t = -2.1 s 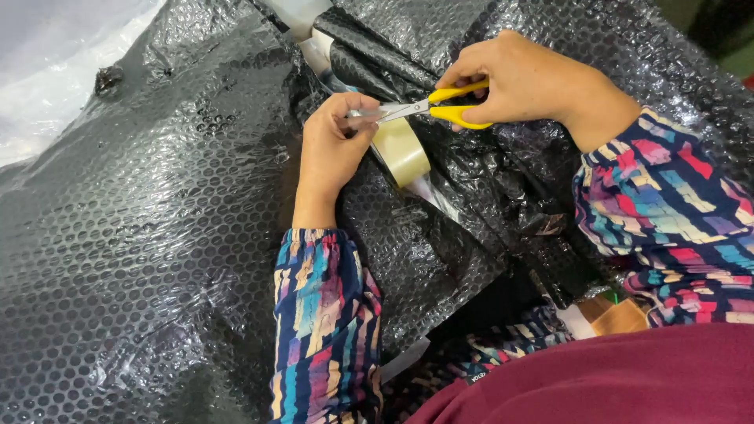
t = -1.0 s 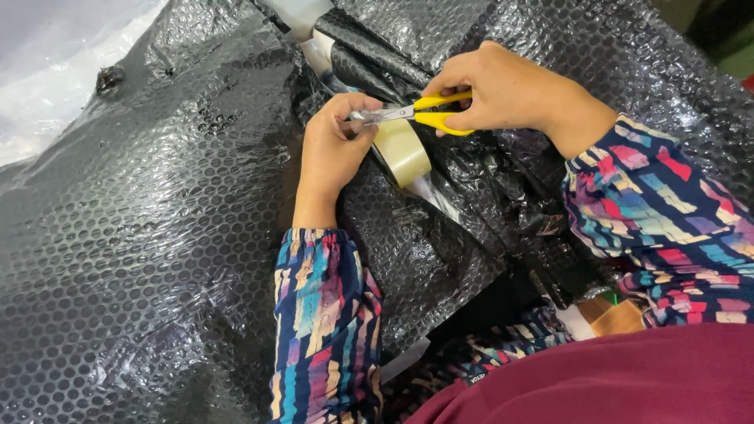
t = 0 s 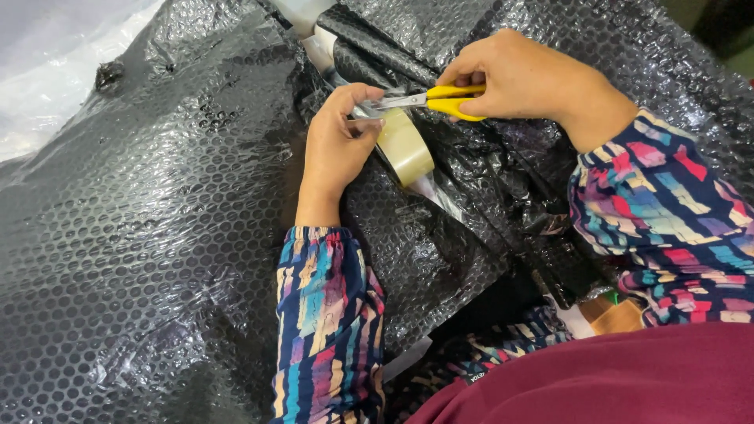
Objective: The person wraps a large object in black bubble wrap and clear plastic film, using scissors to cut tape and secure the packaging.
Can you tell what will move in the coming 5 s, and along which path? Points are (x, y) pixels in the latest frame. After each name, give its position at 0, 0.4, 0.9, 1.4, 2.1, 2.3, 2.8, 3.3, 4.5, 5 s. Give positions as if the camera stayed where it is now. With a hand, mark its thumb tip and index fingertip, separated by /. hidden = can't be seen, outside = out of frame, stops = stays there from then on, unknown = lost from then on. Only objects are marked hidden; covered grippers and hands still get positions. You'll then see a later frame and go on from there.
yellow-handled scissors: (428, 100) (441, 117) (436, 118) (436, 121) (468, 104) stops
black bubble-wrapped package: (207, 239) (207, 239) (207, 239) (207, 239) (207, 239) (207, 239) (207, 239) (207, 239) (226, 220) (220, 216)
piece of clear tape: (389, 94) (387, 89) (390, 91) (395, 95) (396, 98) (395, 97) (306, 7) (248, 35) (271, 24) hidden
left hand: (376, 122)/(384, 96) (377, 124)/(380, 87) (376, 128)/(381, 90) (380, 130)/(386, 95) (379, 130)/(389, 99) (383, 128)/(391, 100) (391, 138)/(389, 124) (391, 167)/(393, 160) (303, 94)/(270, 64) (302, 101)/(276, 69)
right hand: (459, 108)/(440, 85) (474, 122)/(451, 96) (468, 124)/(451, 96) (476, 128)/(467, 99) (408, 104)/(400, 57) (400, 91)/(393, 57) (324, 12)/(308, 20) (263, 34)/(253, 58) (280, 24)/(282, 35) (283, 20)/(284, 23)

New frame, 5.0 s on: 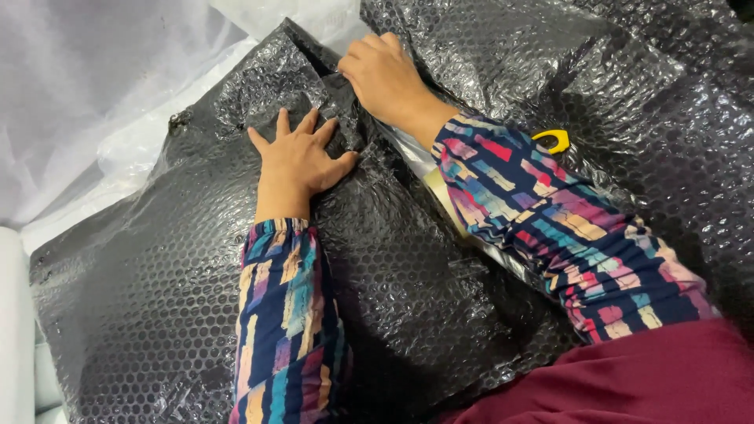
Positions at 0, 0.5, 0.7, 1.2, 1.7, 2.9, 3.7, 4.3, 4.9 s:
black bubble-wrapped package: (280, 253) (276, 251) (277, 251) (277, 250) (278, 249) (287, 286) (294, 340) (274, 331) (278, 327)
left hand: (359, 151)/(336, 118) (357, 152)/(335, 119) (357, 153)/(335, 122) (356, 153)/(336, 123) (355, 155)/(338, 125) (392, 278)/(334, 214) (189, 378)/(147, 338) outside/(65, 413) (91, 420)/(70, 415)
right hand: (344, 71)/(344, 73) (335, 91)/(340, 98) (340, 101)/(344, 107) (343, 108)/(350, 111) (347, 119)/(353, 120) (377, 159)/(365, 145) (320, 256)/(353, 179) (274, 275)/(290, 187) (276, 261)/(308, 177)

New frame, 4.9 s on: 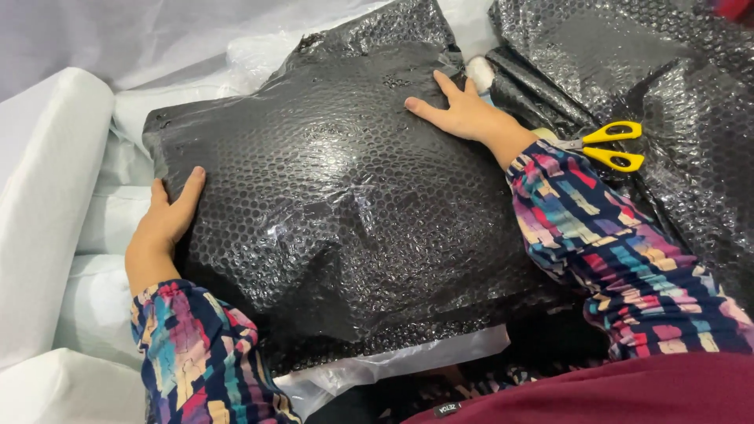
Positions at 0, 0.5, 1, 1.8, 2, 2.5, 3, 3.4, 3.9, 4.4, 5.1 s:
black bubble-wrapped package: (351, 192) (346, 190) (324, 166) (336, 171) (339, 176) (342, 166) (349, 176) (352, 184) (357, 183) (355, 187) (362, 186)
left hand: (200, 169)/(156, 182) (197, 168)/(158, 179) (185, 142)/(161, 143) (378, 203)/(342, 149) (391, 225)/(361, 164) (386, 252)/(385, 212) (367, 248)/(372, 220) (284, 286)/(275, 256) (244, 310)/(171, 270) (213, 343)/(161, 337) (239, 346)/(233, 353)
right hand: (408, 102)/(436, 71) (417, 93)/(448, 66) (419, 48)/(443, 13) (398, 194)/(381, 129) (424, 237)/(396, 177) (454, 235)/(424, 212) (383, 292)/(369, 256) (389, 296)/(376, 251) (376, 300)/(369, 258) (370, 300)/(361, 255) (369, 302)/(363, 256)

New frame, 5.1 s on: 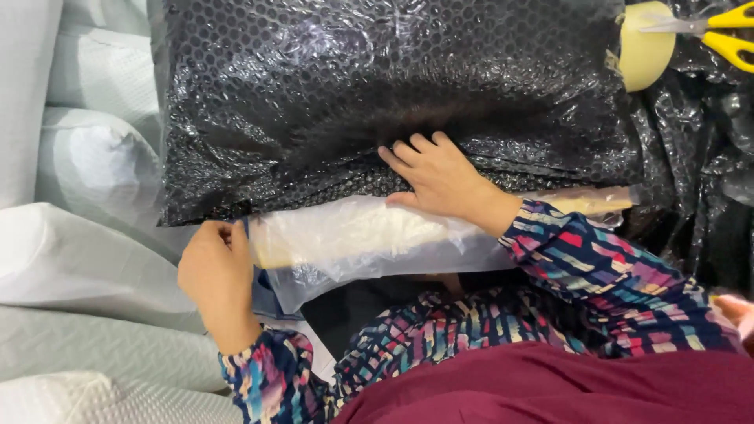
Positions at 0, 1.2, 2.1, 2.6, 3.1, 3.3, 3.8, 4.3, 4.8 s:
black bubble-wrapped package: (395, 61) (386, 42) (383, 45) (381, 45) (388, 42) (391, 37) (397, 30) stops
left hand: (238, 231)/(232, 237) (439, 171)/(430, 139) (461, 204)/(441, 134) (416, 178)/(421, 133) (371, 134)/(371, 140) (357, 132)/(357, 149) (353, 127)/(355, 138) (357, 103)/(356, 100) (360, 109)/(356, 106)
right hand: (385, 203)/(383, 152) (480, 191)/(493, 146) (513, 183)/(515, 147) (511, 132)/(517, 136) (520, 129)/(517, 127) (532, 127)/(518, 124) (573, 118)/(561, 119) (535, 121)/(533, 93) (373, 104)/(391, 98)

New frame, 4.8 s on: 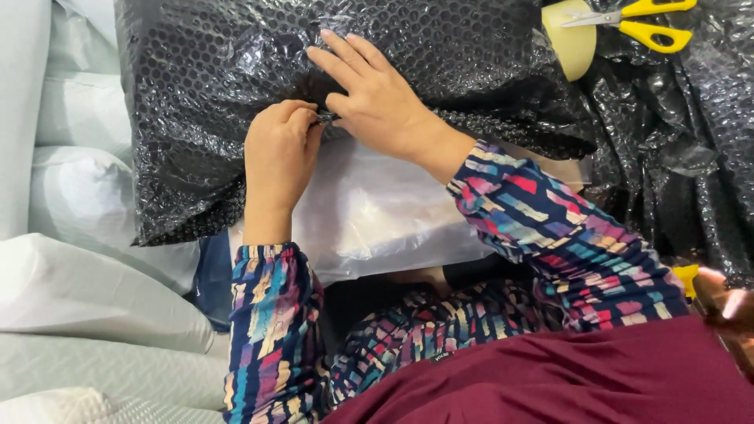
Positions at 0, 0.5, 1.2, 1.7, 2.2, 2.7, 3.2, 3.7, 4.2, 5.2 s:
black bubble-wrapped package: (342, 47) (344, 64) (351, 64) (350, 68) (350, 71) (349, 68) (342, 69) (328, 66) (331, 45) (338, 31)
left hand: (318, 122)/(314, 120) (248, 204)/(226, 185) (217, 168)/(218, 168) (228, 202)/(201, 184) (178, 205)/(189, 198) (177, 202)/(186, 187) (174, 205)/(182, 193) (321, 134)/(293, 115) (315, 125)/(307, 136) (302, 128)/(320, 129)
right hand: (332, 117)/(346, 109) (339, 107)/(343, 101) (320, 133)/(328, 118) (302, 122)/(310, 116) (302, 123)/(309, 115) (313, 115)/(322, 110) (317, 125)/(327, 119) (306, 109)/(320, 113) (384, 164)/(374, 127) (468, 82)/(467, 80)

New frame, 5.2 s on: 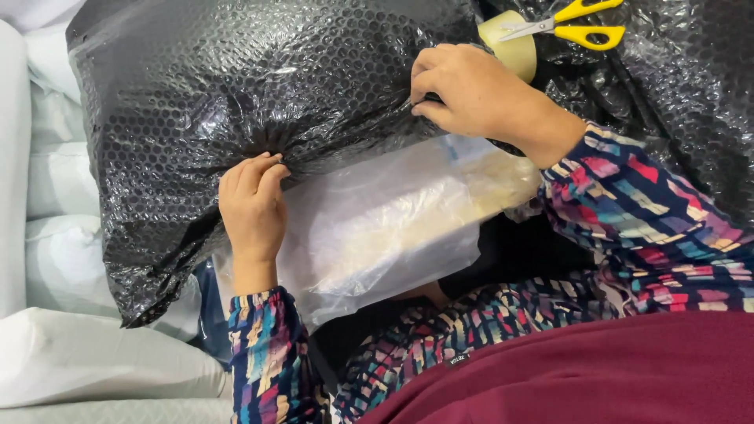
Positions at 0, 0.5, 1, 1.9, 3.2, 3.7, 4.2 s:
black bubble-wrapped package: (283, 82) (282, 79) (287, 76) (292, 112) (279, 105) (287, 96) (269, 96)
left hand: (265, 175)/(282, 173) (302, 154)/(284, 161) (288, 160)/(284, 162) (205, 239)/(201, 244) (325, 212)/(287, 191) (338, 157)/(342, 143) (464, 72)/(506, 40)
right hand: (416, 107)/(416, 104) (413, 112)/(396, 93) (300, 162)/(295, 142) (288, 146)/(300, 140) (356, 150)/(328, 119) (380, 133)/(348, 117) (443, 137)/(429, 98)

